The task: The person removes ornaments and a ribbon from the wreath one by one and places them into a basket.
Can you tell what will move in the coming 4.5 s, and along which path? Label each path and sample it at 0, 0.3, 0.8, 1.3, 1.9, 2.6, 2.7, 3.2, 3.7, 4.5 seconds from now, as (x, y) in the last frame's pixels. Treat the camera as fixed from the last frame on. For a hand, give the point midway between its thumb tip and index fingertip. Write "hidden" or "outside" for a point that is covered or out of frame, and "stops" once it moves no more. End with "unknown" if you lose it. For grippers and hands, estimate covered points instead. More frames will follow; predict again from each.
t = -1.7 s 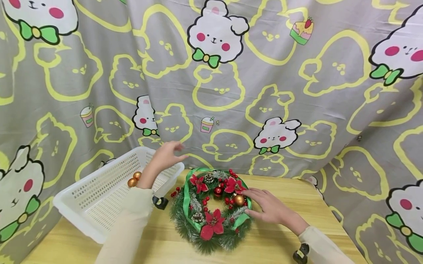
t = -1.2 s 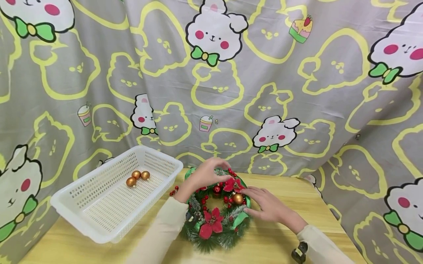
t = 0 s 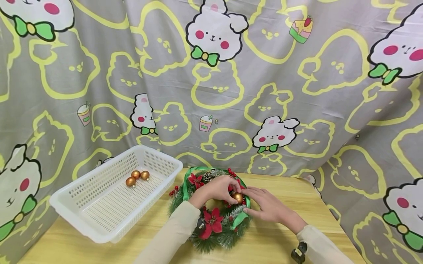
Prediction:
gold ball ornament: (238, 198) (237, 195) (237, 191) (235, 188) (235, 187) (236, 185) (236, 184) (235, 183) (232, 177) (220, 164)
left hand: (239, 201) (239, 198) (240, 194) (237, 191) (238, 189) (237, 187) (237, 187) (237, 185) (234, 180) (222, 167)

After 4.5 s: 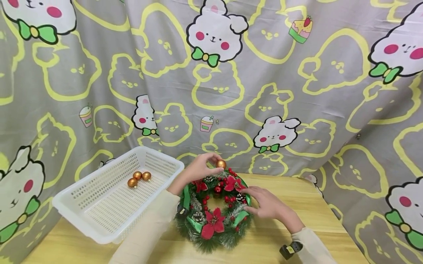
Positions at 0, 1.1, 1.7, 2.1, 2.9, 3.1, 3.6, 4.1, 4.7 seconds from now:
gold ball ornament: (221, 164) (198, 157) (174, 148) (162, 152) (154, 164) (154, 167) (154, 172) (153, 176) (153, 176)
left hand: (223, 167) (200, 159) (175, 150) (162, 152) (154, 166) (154, 169) (154, 173) (153, 178) (156, 171)

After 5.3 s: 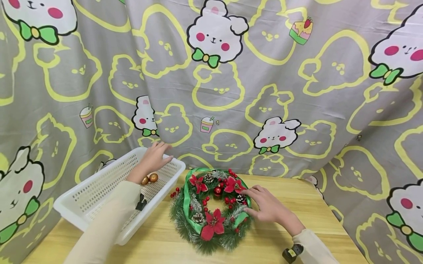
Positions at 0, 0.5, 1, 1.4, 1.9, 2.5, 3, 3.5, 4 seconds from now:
left hand: (171, 153) (198, 149) (220, 167) (222, 181) (221, 192) (222, 192) (220, 194) (221, 199) (220, 198)

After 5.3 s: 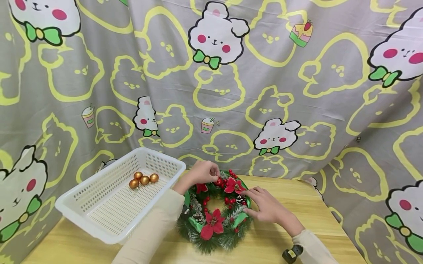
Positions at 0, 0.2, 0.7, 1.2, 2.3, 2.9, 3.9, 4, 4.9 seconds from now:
red ball ornament: (219, 182) (216, 177) (201, 163) (179, 156) (163, 175) (161, 178) (154, 183) stops
left hand: (218, 179) (215, 175) (200, 160) (175, 154) (161, 175) (157, 178) (158, 171) (161, 168) (188, 145)

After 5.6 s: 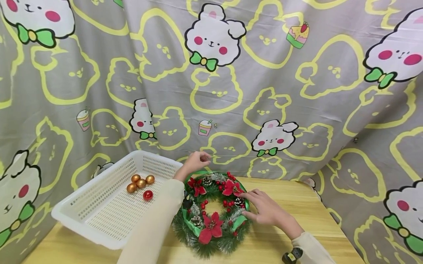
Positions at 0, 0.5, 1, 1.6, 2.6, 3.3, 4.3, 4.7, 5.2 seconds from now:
green satin ribbon: (202, 172) (202, 172) (209, 170) (213, 168) (223, 165) (228, 157) (218, 146) (219, 140) (211, 135)
left hand: (211, 162) (211, 172) (211, 174) (213, 170) (223, 168) (229, 159) (219, 148) (220, 142) (211, 135)

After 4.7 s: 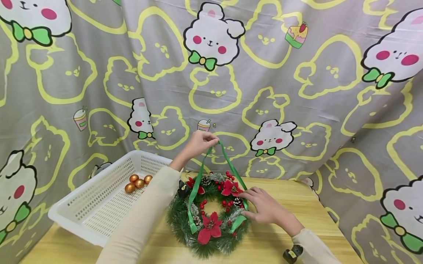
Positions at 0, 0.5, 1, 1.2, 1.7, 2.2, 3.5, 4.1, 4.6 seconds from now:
green satin ribbon: (219, 139) (210, 134) (197, 133) (190, 131) (180, 123) (165, 121) (140, 99) (116, 89) (91, 78)
left hand: (219, 142) (210, 135) (196, 133) (190, 130) (178, 123) (163, 121) (136, 98) (111, 86) (88, 76)

